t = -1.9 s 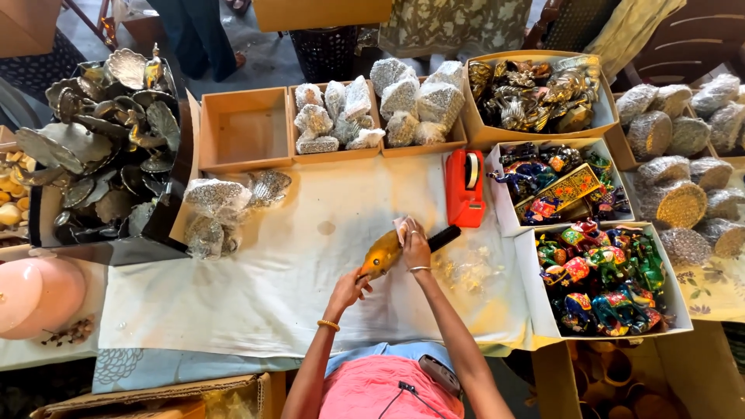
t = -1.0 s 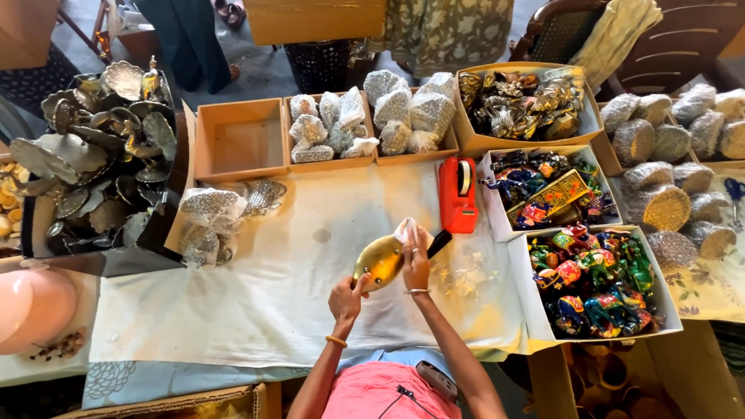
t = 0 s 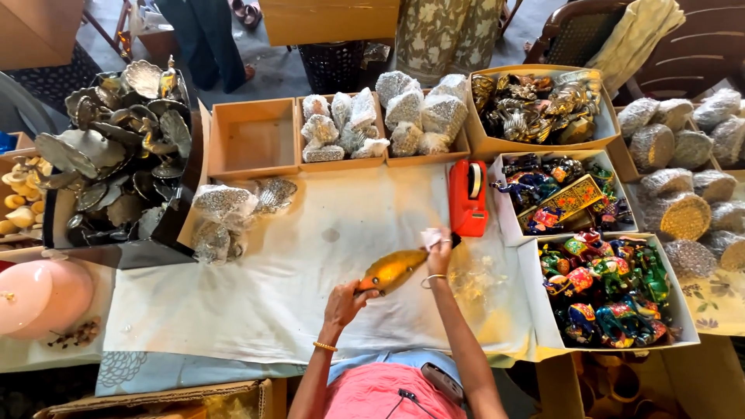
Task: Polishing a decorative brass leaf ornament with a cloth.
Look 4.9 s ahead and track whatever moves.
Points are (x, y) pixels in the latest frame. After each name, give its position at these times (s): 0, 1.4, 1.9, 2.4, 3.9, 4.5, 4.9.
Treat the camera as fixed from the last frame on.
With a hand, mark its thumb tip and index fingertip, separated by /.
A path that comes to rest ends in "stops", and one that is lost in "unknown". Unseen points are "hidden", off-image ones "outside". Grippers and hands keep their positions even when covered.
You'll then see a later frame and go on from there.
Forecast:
brass leaf ornament: (393, 270) (385, 262) (384, 257) (383, 260) (381, 267) (387, 265) (386, 258)
small white polishing cloth: (433, 239) (413, 243) (380, 246) (414, 230) (409, 234) (416, 243) (419, 244)
left hand: (377, 292)/(365, 291) (374, 283)/(359, 284) (374, 281)/(362, 282) (371, 280)/(361, 285) (359, 279)/(364, 298) (366, 275)/(372, 291) (366, 271)/(372, 287)
right hand: (438, 234)/(438, 225) (412, 248)/(409, 233) (382, 259)/(373, 239) (411, 236)/(407, 223) (403, 245)/(402, 228) (410, 255)/(404, 244) (430, 260)/(427, 248)

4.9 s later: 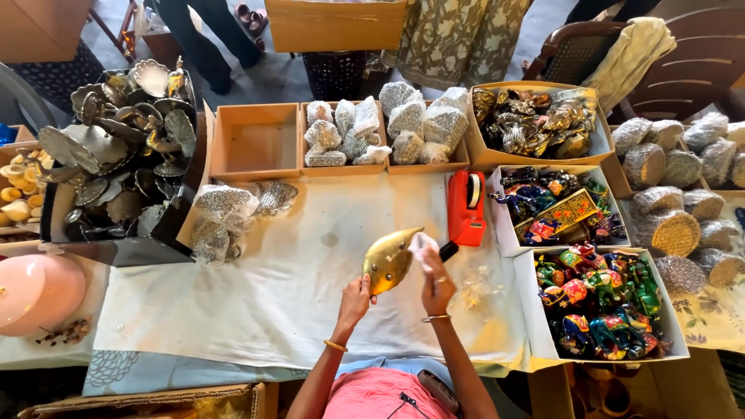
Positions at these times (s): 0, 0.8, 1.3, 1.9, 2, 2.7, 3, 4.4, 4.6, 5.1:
brass leaf ornament: (389, 261) (389, 261) (391, 253) (386, 243) (392, 243) (384, 239) (359, 235) (349, 231) (355, 233) (360, 234)
small white polishing cloth: (423, 247) (407, 248) (413, 260) (382, 264) (374, 258) (380, 254) (364, 270) (379, 293) (377, 282) (379, 284)
left hand: (368, 273)/(374, 289) (372, 276)/(375, 289) (372, 275)/(369, 280) (365, 270)/(371, 277) (366, 274)/(371, 279) (350, 258)/(372, 279) (336, 256)/(370, 264) (356, 257)/(360, 252) (361, 258)/(366, 253) (363, 259)/(369, 256)
right hand: (434, 264)/(431, 251) (409, 260)/(399, 247) (412, 257)/(415, 248) (387, 274)/(389, 258) (371, 280)/(362, 265) (380, 277)/(375, 254) (367, 292)/(359, 280) (374, 294)/(371, 285) (372, 284)/(368, 275) (374, 285)/(372, 273)

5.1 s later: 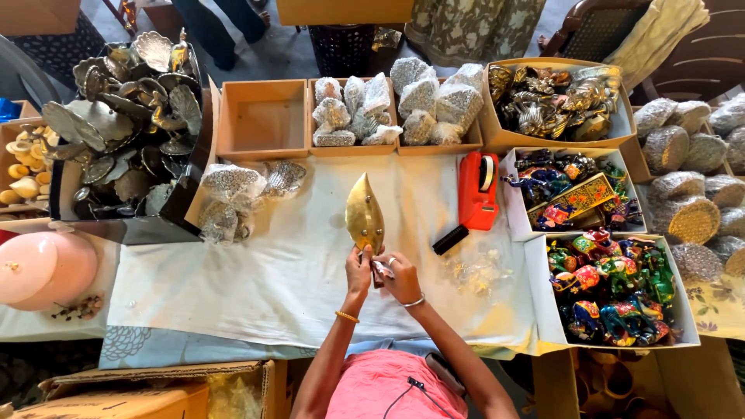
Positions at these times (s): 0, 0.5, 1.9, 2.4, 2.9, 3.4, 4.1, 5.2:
brass leaf ornament: (364, 218) (372, 228) (380, 245) (380, 238) (384, 232) (380, 239) stops
small white polishing cloth: (383, 269) (419, 261) (402, 223) (382, 245) (361, 258) (380, 229) (397, 213) (409, 213)
left hand: (367, 244)/(373, 241) (359, 254)/(355, 250) (356, 270)/(358, 281) stops
right hand: (379, 270)/(376, 258) (414, 254)/(418, 251) (393, 241)/(393, 225) (379, 249)/(371, 242) (365, 259)/(360, 246) (380, 230)/(376, 220) (398, 217)/(391, 203) (412, 218)/(409, 197)

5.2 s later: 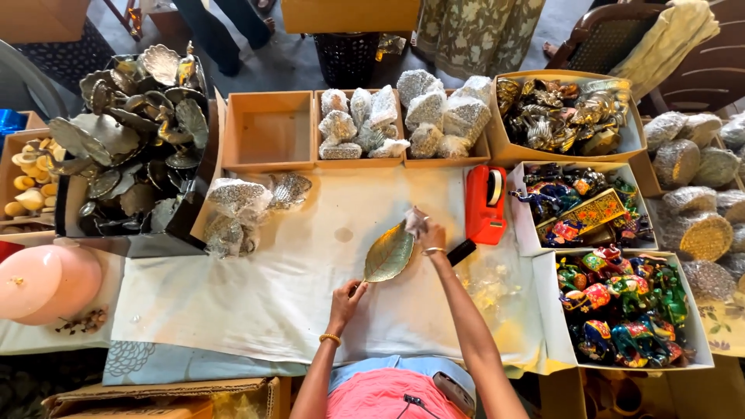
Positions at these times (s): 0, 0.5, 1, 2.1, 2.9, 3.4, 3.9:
small white polishing cloth: (416, 221) (393, 262) (406, 226) (380, 254) (374, 265) (406, 232) (378, 268)
left hand: (365, 284)/(363, 285) (365, 283)/(362, 285) (365, 285)/(363, 285) (339, 280)/(354, 275) (344, 280)/(353, 275) stops
right hand: (419, 226)/(416, 205) (385, 273)/(377, 265) (402, 233)/(400, 230) (377, 257)/(377, 247) (378, 276)/(368, 260) (410, 245)/(404, 223) (384, 283)/(372, 266)

